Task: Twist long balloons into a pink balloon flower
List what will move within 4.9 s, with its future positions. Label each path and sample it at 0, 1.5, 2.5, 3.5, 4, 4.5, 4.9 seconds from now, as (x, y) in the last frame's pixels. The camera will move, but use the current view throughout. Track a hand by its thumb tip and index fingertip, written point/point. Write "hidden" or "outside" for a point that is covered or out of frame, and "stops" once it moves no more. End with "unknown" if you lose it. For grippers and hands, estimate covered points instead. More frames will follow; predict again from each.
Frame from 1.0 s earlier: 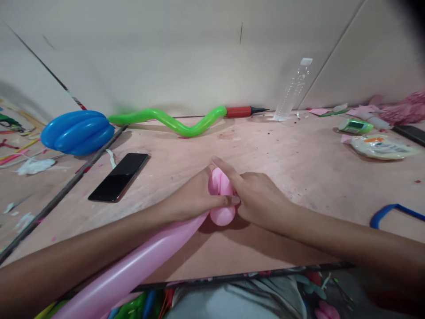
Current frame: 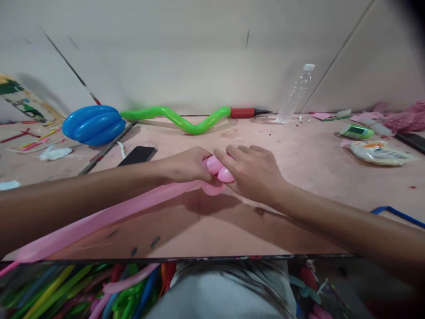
long pink balloon: (179, 189) (187, 185) (209, 136) (201, 133) (213, 135) (251, 191) (254, 203)
right hand: (228, 171)/(222, 161) (236, 186)/(205, 182) (228, 173)/(226, 168) (227, 175)/(212, 163) (228, 168)/(219, 159) unknown

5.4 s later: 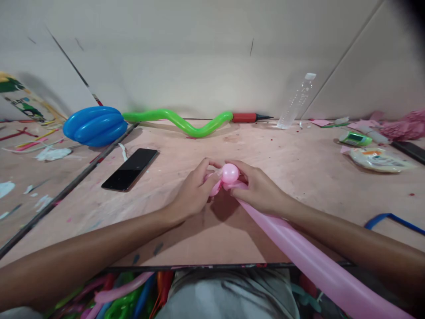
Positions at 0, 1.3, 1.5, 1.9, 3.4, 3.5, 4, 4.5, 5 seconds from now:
long pink balloon: (262, 217) (230, 167) (218, 165) (228, 178) (230, 189) (230, 190) (229, 194) (229, 192) (228, 196)
left hand: (224, 172)/(223, 171) (201, 147)/(194, 144) (208, 159)/(199, 148) (207, 168)/(207, 136) (215, 190)/(215, 189) (215, 190)/(215, 190) (214, 194)/(214, 196) (215, 193)/(215, 191) (216, 196)/(216, 197)
right hand: (233, 189)/(220, 167) (218, 272)/(211, 255) (226, 197)/(209, 178) (236, 187)/(239, 184) (228, 194)/(236, 192) (229, 195)/(236, 194) (241, 193)/(236, 198) (227, 197)/(233, 192) (242, 196)/(239, 201)

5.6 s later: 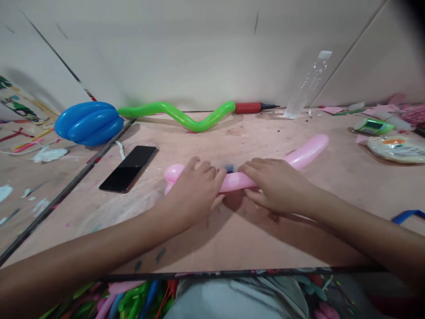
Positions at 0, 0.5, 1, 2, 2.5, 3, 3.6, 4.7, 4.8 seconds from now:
long pink balloon: (236, 182) (241, 160) (235, 166) (222, 183) (188, 161) (149, 135) (213, 197) (232, 190) (233, 192)
left hand: (224, 193)/(217, 182) (236, 192)/(240, 180) (229, 174)/(233, 177) (213, 162)/(217, 160) unknown
right hand: (246, 186)/(249, 182) (249, 169)/(255, 162) (237, 188)/(229, 178) (241, 186)/(228, 152) (241, 185)/(228, 172) (253, 176)/(246, 149) (249, 191)/(236, 170) (255, 199)/(242, 179) (254, 199)/(248, 187)

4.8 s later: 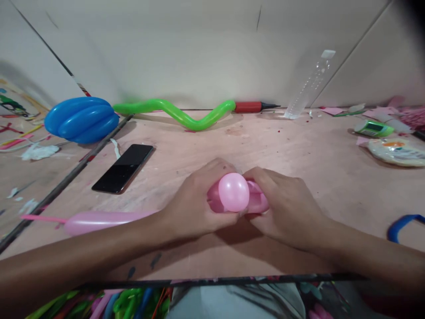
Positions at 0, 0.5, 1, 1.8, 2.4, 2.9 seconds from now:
long pink balloon: (232, 195) (237, 214) (243, 219) (233, 187) (231, 173) (239, 172)
left hand: (237, 210)/(241, 187) (248, 223)/(246, 203) (236, 212)/(249, 203) (239, 192)/(243, 179) (248, 158)/(239, 150) (251, 185)/(256, 161)
right hand: (254, 203)/(248, 190) (261, 208)/(265, 214) (245, 201)/(246, 203) (244, 159)/(242, 181) (260, 170)/(249, 148) (261, 180)/(258, 164)

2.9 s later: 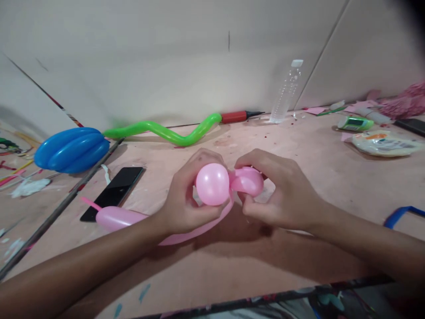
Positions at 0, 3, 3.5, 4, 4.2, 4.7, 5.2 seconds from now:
long pink balloon: (219, 188) (234, 184) (231, 192) (234, 182) (233, 175) (232, 178) (222, 186)
left hand: (231, 200)/(231, 177) (217, 199)/(204, 161) (206, 197)/(204, 165) (204, 181)/(205, 169) (203, 180)/(204, 166) (205, 181)/(208, 169) (206, 184)/(213, 172)
right hand: (242, 192)/(238, 178) (225, 194)/(214, 178) (218, 211)/(213, 182) unknown

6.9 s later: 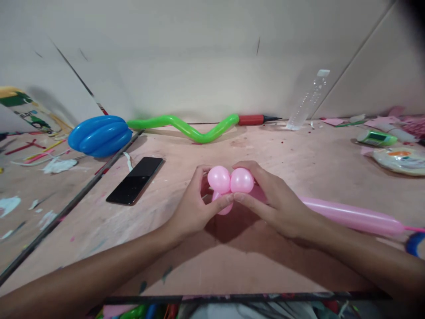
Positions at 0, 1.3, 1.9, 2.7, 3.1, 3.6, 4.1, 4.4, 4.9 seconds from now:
long pink balloon: (239, 182) (233, 178) (239, 193) (234, 203) (235, 207) (236, 203) (238, 195) (238, 201) (239, 205)
left hand: (238, 197)/(224, 176) (207, 163)/(196, 159) (222, 199)/(225, 190) (219, 206)/(219, 206) (220, 208)/(219, 209) (220, 204)/(217, 205) (224, 204)/(221, 195) (221, 205)/(220, 201) (224, 210)/(220, 209)
right hand: (235, 194)/(232, 175) (248, 192)/(254, 188) (244, 204)/(246, 194) (240, 206)/(244, 209) (247, 208)/(246, 215) (239, 209)/(244, 206) (253, 205)/(256, 197) (245, 205)/(251, 204) (256, 209)/(254, 214)

